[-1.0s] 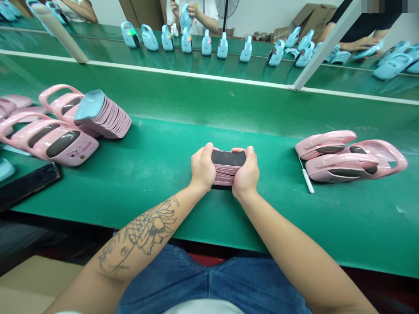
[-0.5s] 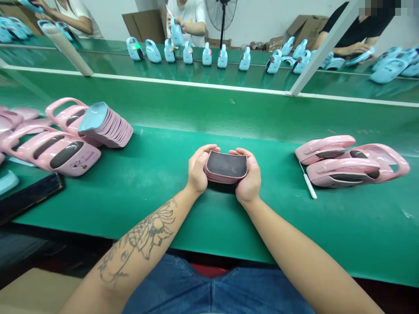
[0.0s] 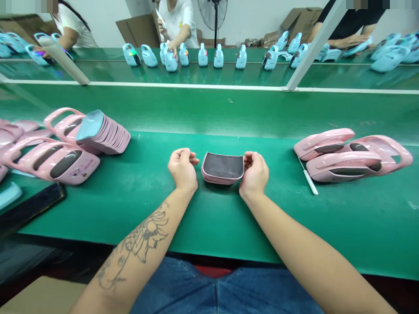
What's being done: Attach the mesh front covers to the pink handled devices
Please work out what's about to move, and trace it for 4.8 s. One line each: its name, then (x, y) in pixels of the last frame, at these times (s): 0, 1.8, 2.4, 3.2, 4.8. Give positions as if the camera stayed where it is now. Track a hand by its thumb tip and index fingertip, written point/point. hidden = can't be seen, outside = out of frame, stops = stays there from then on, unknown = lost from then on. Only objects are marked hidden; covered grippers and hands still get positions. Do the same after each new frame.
left hand: (189, 150)/(188, 152) (244, 227)/(262, 229) (212, 192)/(233, 197) (206, 185)/(224, 188) (294, 290)/(295, 240)

